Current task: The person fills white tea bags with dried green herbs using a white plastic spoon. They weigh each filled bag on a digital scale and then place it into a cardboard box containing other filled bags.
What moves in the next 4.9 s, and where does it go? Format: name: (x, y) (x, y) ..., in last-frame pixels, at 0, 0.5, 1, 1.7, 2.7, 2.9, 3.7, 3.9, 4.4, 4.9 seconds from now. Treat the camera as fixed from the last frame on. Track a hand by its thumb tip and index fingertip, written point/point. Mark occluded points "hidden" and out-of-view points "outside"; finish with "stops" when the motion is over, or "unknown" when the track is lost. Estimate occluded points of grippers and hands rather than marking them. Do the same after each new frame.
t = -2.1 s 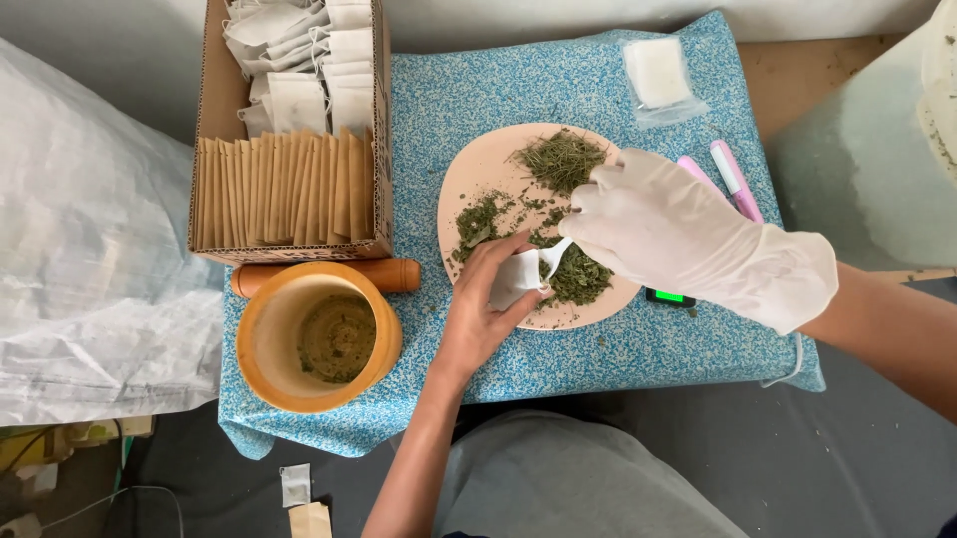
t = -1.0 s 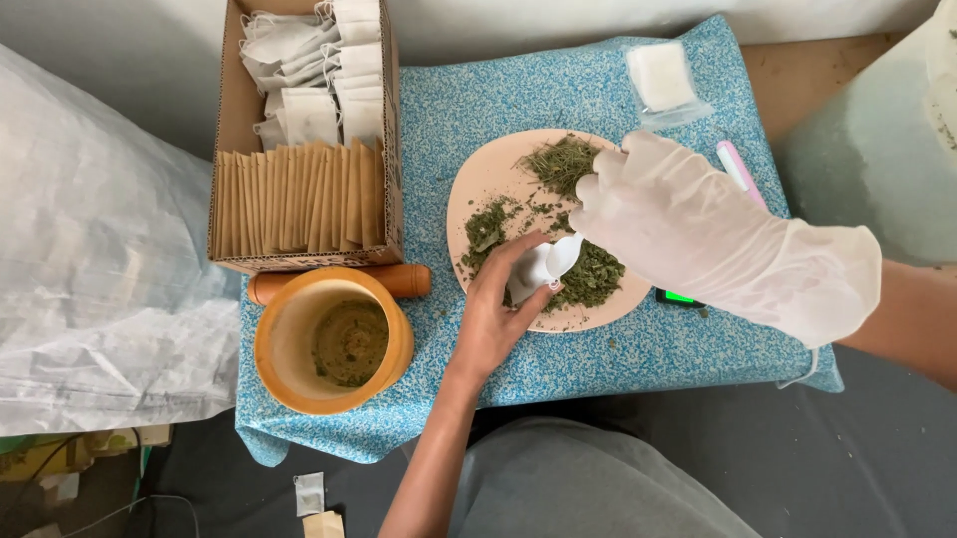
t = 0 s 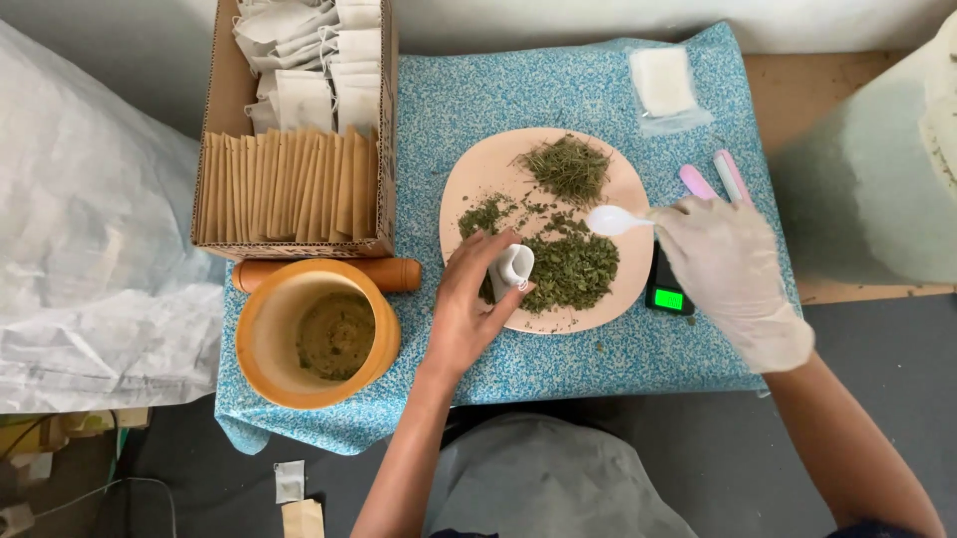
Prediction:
white plastic spoon: (628, 221) (595, 232) (585, 245) (593, 249) (576, 259) (573, 258) (624, 231) (638, 227) (602, 209) (567, 240)
left hand: (524, 285)/(514, 239) (528, 293)/(512, 243) (530, 294)/(507, 246) (534, 295)/(513, 246) (533, 294)/(516, 247) (538, 293)/(513, 244) (488, 272)/(493, 236) (509, 279)/(493, 233) (531, 278)/(519, 228) (519, 271)/(508, 224)
right hand: (659, 221)/(653, 218) (622, 237)/(627, 238) (609, 243)/(618, 251) (623, 249)/(622, 255) (639, 252)/(613, 252) (651, 257)/(609, 249) (671, 233)/(673, 238) (682, 231)/(680, 225) (631, 222)/(634, 222) (600, 245)/(597, 245)

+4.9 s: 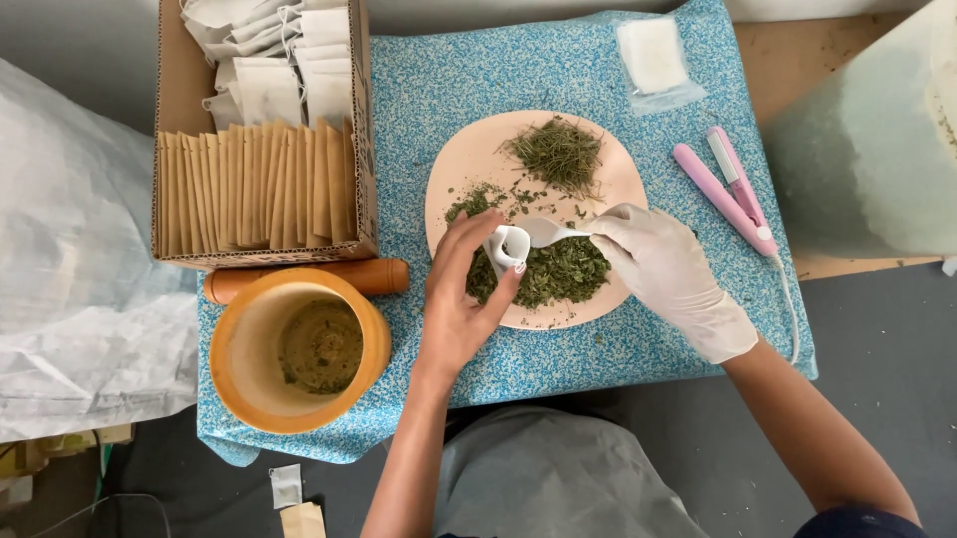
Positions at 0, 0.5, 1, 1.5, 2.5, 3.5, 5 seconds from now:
white plastic spoon: (561, 232) (564, 229) (553, 227) (553, 234) (566, 230) (595, 218) (536, 233)
white tea bag with herbs: (508, 250) (500, 243) (494, 244) (493, 244) (500, 254) (492, 255) (643, 273)
left hand: (514, 269)/(500, 220) (511, 268)/(492, 217) (502, 268)/(482, 218) (502, 267)/(482, 217) (518, 268)/(492, 218) (501, 271)/(515, 219) (620, 282)/(623, 269)
right hand: (595, 235)/(592, 236) (600, 233)/(594, 227) (575, 232)/(572, 227) (581, 234)/(577, 236) (613, 247)/(608, 241) (633, 237)/(624, 233) (627, 293)/(634, 276)

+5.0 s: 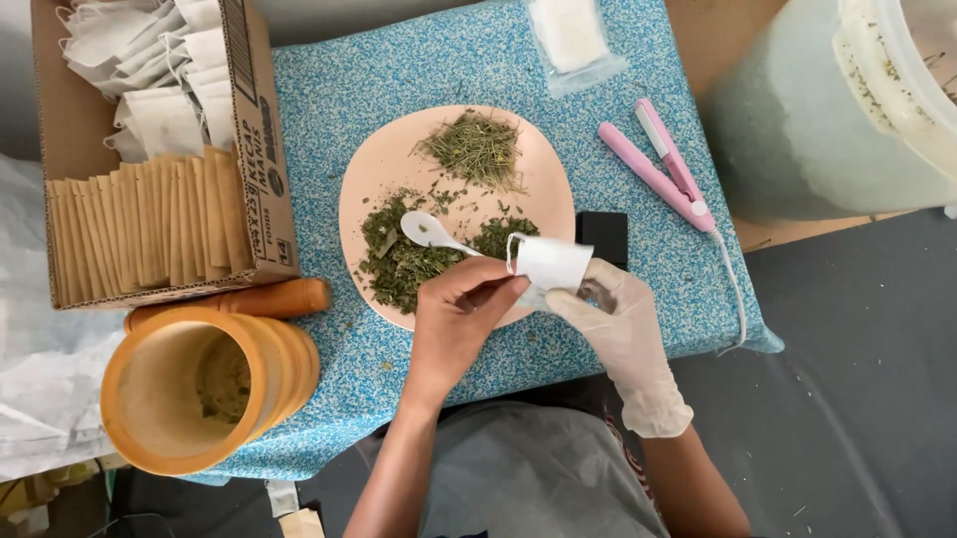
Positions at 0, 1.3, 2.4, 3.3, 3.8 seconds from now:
white tea bag with herbs: (550, 271) (608, 218) (600, 227) stops
left hand: (523, 284)/(524, 271) (583, 224)/(585, 227) (573, 220)/(566, 212) (575, 190)/(573, 181) (579, 190)/(575, 188)
right hand: (536, 294)/(544, 274) (617, 231)/(631, 208) (619, 231)/(634, 213) (663, 226)/(665, 208) (669, 223)/(655, 208)

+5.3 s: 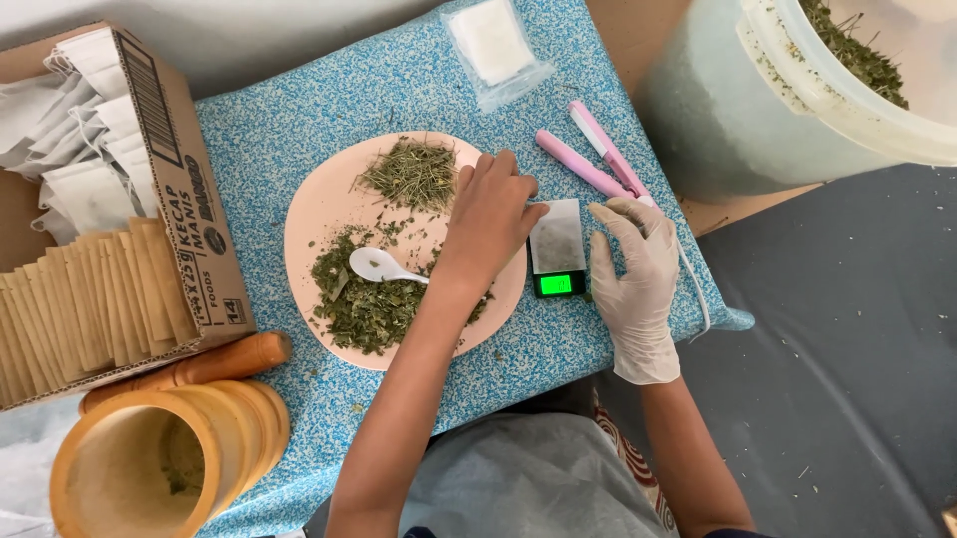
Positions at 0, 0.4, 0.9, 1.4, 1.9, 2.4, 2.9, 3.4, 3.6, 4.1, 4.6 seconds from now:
white tea bag with herbs: (556, 235) (558, 234) (456, 286) (13, 317) outside outside outside (72, 194) (83, 193) (128, 187) hidden
left hand: (542, 212)/(530, 201) (544, 204)/(535, 204) (389, 234)/(398, 273) (121, 291)/(48, 230) (44, 258)/(47, 253) (16, 200)/(27, 199) (44, 186)/(13, 201) (99, 221)/(55, 171) (128, 215)/(60, 162) (132, 216)/(105, 203) (64, 147)/(24, 139)
right hand: (600, 226)/(594, 201) (610, 226)/(601, 206) (514, 246)/(503, 240) (136, 250)/(97, 220) (66, 230)/(47, 200) (47, 198)/(24, 158) (35, 155)/(19, 148) (110, 186)/(90, 170) (118, 188)/(92, 175) (38, 127)/(26, 122) outside

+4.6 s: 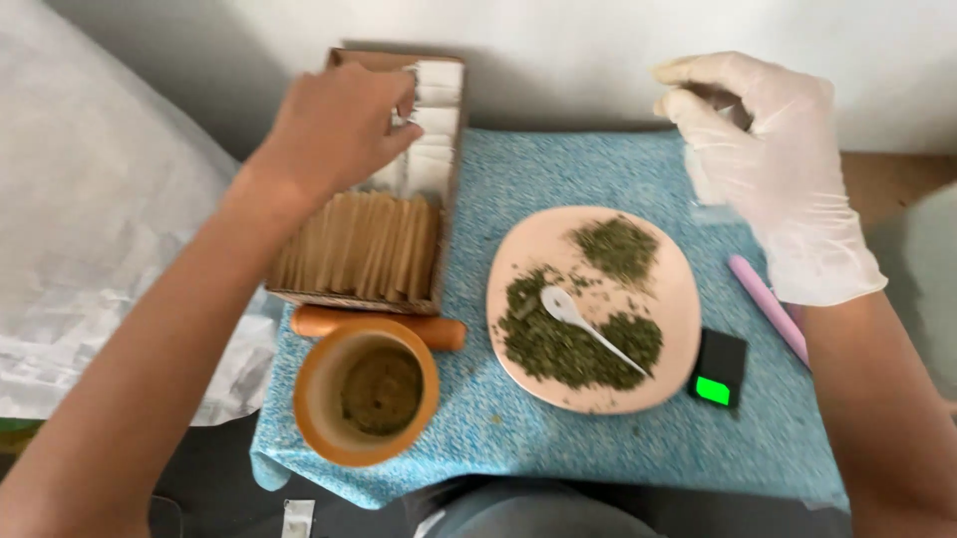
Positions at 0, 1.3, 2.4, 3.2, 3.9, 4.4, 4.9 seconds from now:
empty white tea bag: hidden hidden hidden hidden hidden (799, 205) (824, 209)
clear plastic pack of empty tea bags: (706, 187) (711, 200) (713, 203) (717, 204) (731, 201) (727, 190) (753, 192)
left hand: (416, 130)/(396, 116) (682, 205)/(703, 185) (666, 195)/(697, 180) (678, 193)/(717, 179) (686, 197)/(723, 181) (687, 187)/(720, 169) (746, 213)/(783, 143)
right hand: (674, 100)/(655, 80) (767, 207)/(795, 203) (738, 219)/(745, 197) (742, 222)/(743, 216) (753, 215)/(759, 215) (837, 212)/(835, 205) (876, 216)/(878, 212)

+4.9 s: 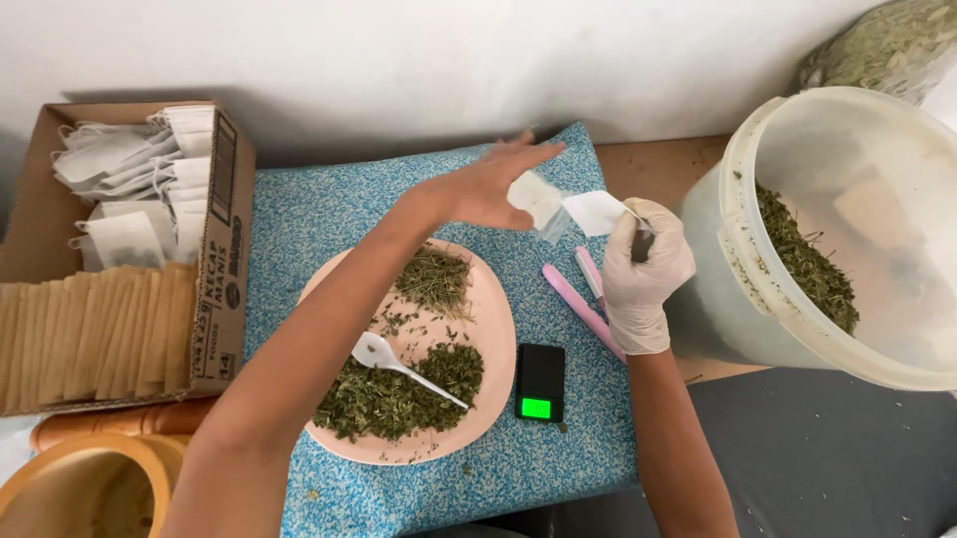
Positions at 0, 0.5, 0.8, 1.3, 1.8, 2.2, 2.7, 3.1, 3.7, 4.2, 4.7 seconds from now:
empty white tea bag: (595, 212) (514, 259) (393, 402) (346, 468) (326, 506) (349, 476) (366, 450) (373, 439) (360, 450) (379, 453) (368, 451)
clear plastic pack of empty tea bags: (538, 202) (514, 206) stops
left hand: (533, 225)/(559, 150) (493, 288)/(486, 294) (392, 442)/(377, 460) (343, 512)/(354, 499) outside/(340, 527) (365, 516)/(362, 505) (371, 494)/(368, 495) (369, 493)/(372, 490) (367, 503)/(366, 493) (367, 498)/(371, 483) (374, 509)/(374, 496)
right hand: (638, 213)/(636, 209) (580, 237)/(606, 191) (391, 456)/(387, 451) (357, 502)/(358, 488) outside/(352, 485) (377, 501)/(392, 453) (399, 473)/(394, 452) (389, 473)/(391, 445) (386, 472)/(404, 423) (394, 462)/(404, 459) (399, 466)/(416, 432)

